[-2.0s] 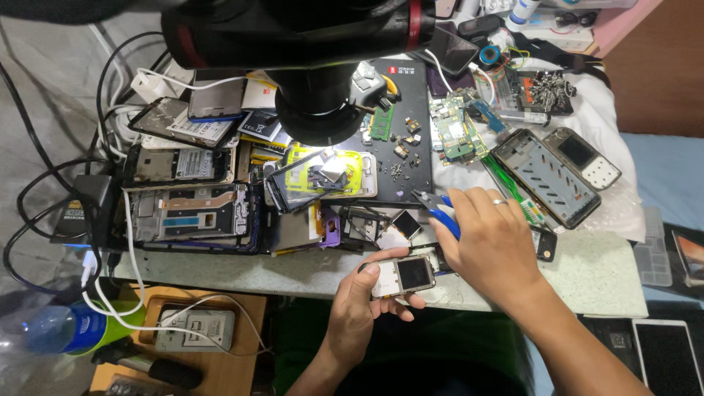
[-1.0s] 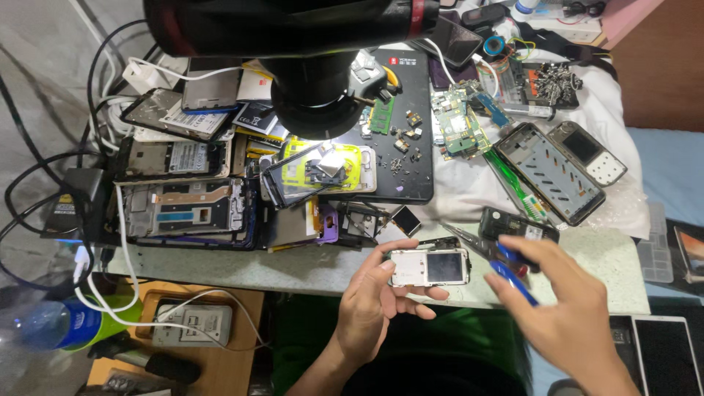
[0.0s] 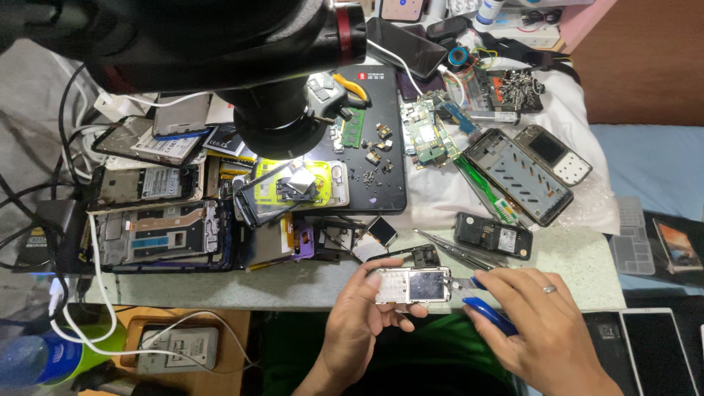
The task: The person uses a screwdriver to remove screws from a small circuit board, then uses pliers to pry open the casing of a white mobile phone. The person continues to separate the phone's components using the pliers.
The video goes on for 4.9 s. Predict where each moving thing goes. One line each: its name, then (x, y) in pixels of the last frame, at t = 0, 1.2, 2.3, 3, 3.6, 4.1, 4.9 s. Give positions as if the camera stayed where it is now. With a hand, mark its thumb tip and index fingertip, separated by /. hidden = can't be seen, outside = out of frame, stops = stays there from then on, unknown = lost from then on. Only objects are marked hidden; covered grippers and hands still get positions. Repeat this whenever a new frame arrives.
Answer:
white phone board with screen: (411, 285) (402, 277) (401, 279) (401, 282) (398, 289) (370, 277) (366, 272)
blue-handled cutting pliers: (484, 303) (465, 320) (457, 323) (461, 329) (466, 323) (420, 216) (436, 243)
left hand: (378, 278)/(400, 262) (392, 251)/(406, 245) (390, 254)/(406, 256) (389, 252)/(411, 248) (384, 252)/(411, 236) (335, 246)/(371, 218) (338, 240)/(373, 219)
right hand: (474, 314)/(483, 273) (464, 334)/(470, 291) (459, 336)/(462, 299) (454, 346)/(456, 310) (457, 341)/(462, 305) (417, 226)/(427, 200) (428, 256)/(441, 224)

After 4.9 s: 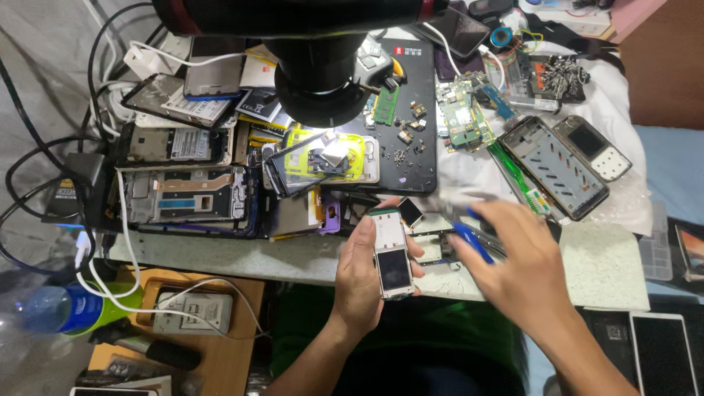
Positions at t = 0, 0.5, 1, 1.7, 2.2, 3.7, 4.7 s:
white phone board with screen: (391, 253) (409, 263) (413, 268) (415, 270) (414, 269) (414, 266) (424, 274)
blue-handled cutting pliers: (466, 229) (473, 290) (470, 289) (471, 293) (468, 292) (465, 291) (474, 290)
left hand: (365, 218)/(400, 199) (385, 227)/(420, 211) (393, 233)/(425, 217) (394, 235)/(427, 219) (394, 234)/(426, 221) (406, 243)/(418, 217) (427, 244)/(448, 234)
right hand: (456, 242)/(475, 209) (474, 303)/(480, 259) (471, 305)/(476, 261) (472, 308)/(477, 263) (467, 305)/(472, 264) (459, 305)/(469, 258) (476, 307)/(468, 265)

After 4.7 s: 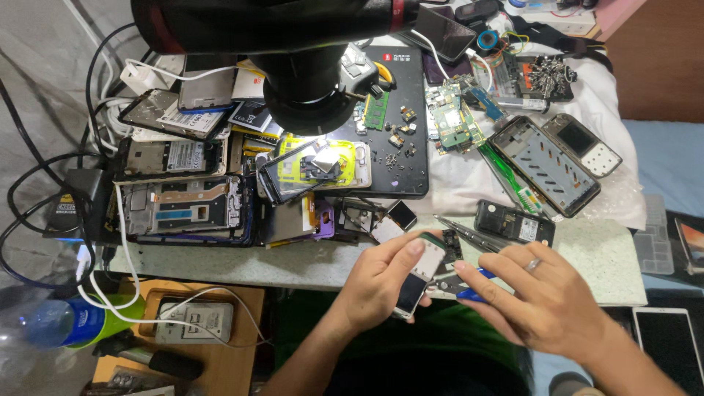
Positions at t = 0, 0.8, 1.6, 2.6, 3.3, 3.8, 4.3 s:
white phone board with screen: (418, 275) (411, 270) (412, 268) (415, 255) (420, 252) stops
left hand: (419, 246)/(441, 236) (403, 237)/(428, 226) (401, 239)/(422, 223) (427, 284)/(412, 212) (416, 250)/(424, 216) (429, 275)/(402, 240) (427, 277)/(397, 249)
right hand: (470, 306)/(459, 264) (456, 306)/(465, 262) (453, 308)/(462, 267) (450, 309)/(455, 266) (458, 314)/(471, 270) (463, 300)/(486, 262) (452, 300)/(472, 264)

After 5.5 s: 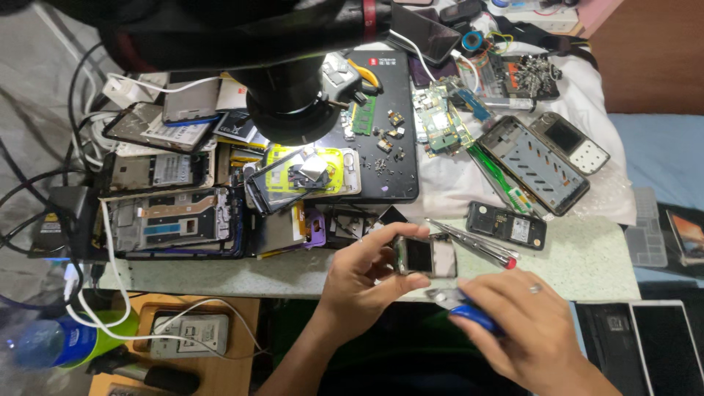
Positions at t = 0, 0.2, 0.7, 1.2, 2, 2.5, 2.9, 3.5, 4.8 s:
white phone board with screen: (425, 257) (420, 246) (416, 249) (415, 249) (421, 262) (427, 266) (427, 257) (417, 255) (405, 256)
blue-handled cutting pliers: (466, 308) (468, 290) (456, 289) (455, 289) (464, 302) (472, 303) (472, 290) (465, 280) (450, 291)
left hand: (423, 286)/(420, 234) (421, 274)/(402, 232) (417, 276)/(392, 245) (418, 277)/(392, 248) (415, 292)/(409, 242) (422, 293)/(421, 241) (424, 284)/(419, 234) (418, 283)/(412, 238) (417, 283)/(395, 252)
right hand: (457, 320)/(466, 282) (461, 298)/(478, 262) (447, 299)/(465, 264) (448, 301)/(465, 266) (458, 312)/(467, 274) (463, 317)/(472, 277) (469, 304)/(474, 266) (461, 292)/(466, 251) (442, 299)/(455, 267)

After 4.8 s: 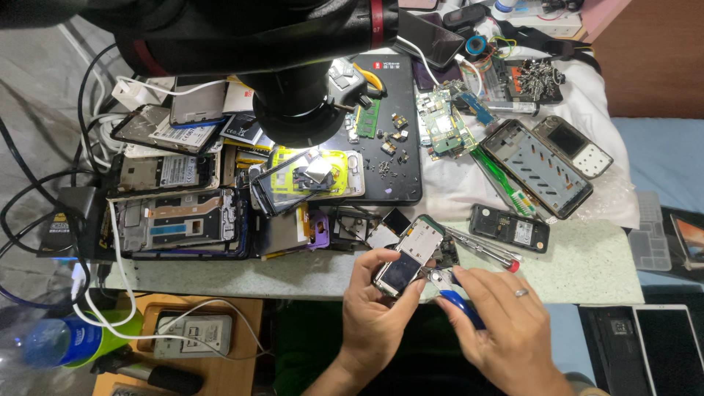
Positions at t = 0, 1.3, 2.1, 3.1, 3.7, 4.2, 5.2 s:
left hand: (421, 285)/(398, 254) (408, 268)/(405, 248) (410, 279)/(394, 231) (407, 272)/(406, 246) (408, 277)/(417, 242) (415, 274)/(412, 244) (415, 272)/(406, 240)

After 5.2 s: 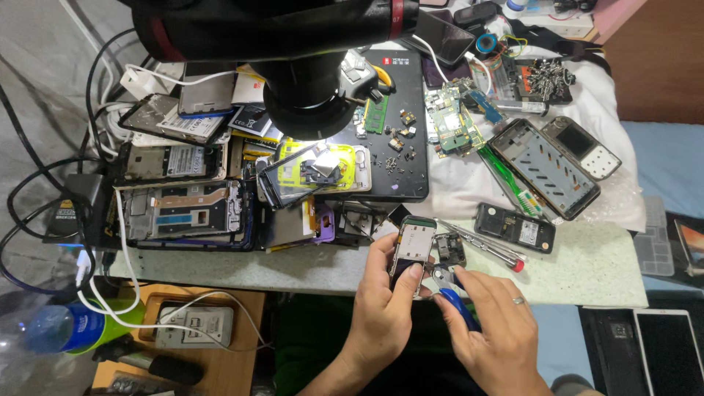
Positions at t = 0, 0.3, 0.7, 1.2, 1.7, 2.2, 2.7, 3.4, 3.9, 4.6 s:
white phone board with screen: (411, 254) (417, 261) (413, 251) (420, 264) (412, 263) (412, 290) (423, 239) (417, 270) (405, 266) (387, 261)
blue-handled cutting pliers: (450, 293) (453, 286) (453, 287) (455, 289) (457, 301) (456, 294) (471, 275) (448, 292) (459, 276) (495, 270)
left hand: (418, 269)/(409, 237) (411, 274)/(415, 242) (416, 262)/(413, 230) (416, 278)/(422, 241) (429, 287)/(411, 225) (409, 245)/(449, 246) (429, 280)/(429, 256) (414, 261)/(427, 215) (434, 287)/(432, 242) (380, 246)/(403, 242)
right hand: (442, 299)/(459, 270) (460, 294)/(455, 263) (445, 296)/(462, 262) (462, 299)/(456, 265) (446, 317)/(450, 280) (448, 304)/(453, 268) (462, 279)/(474, 251) (434, 302)/(445, 268) (448, 281)/(461, 250) (484, 274)/(496, 249)

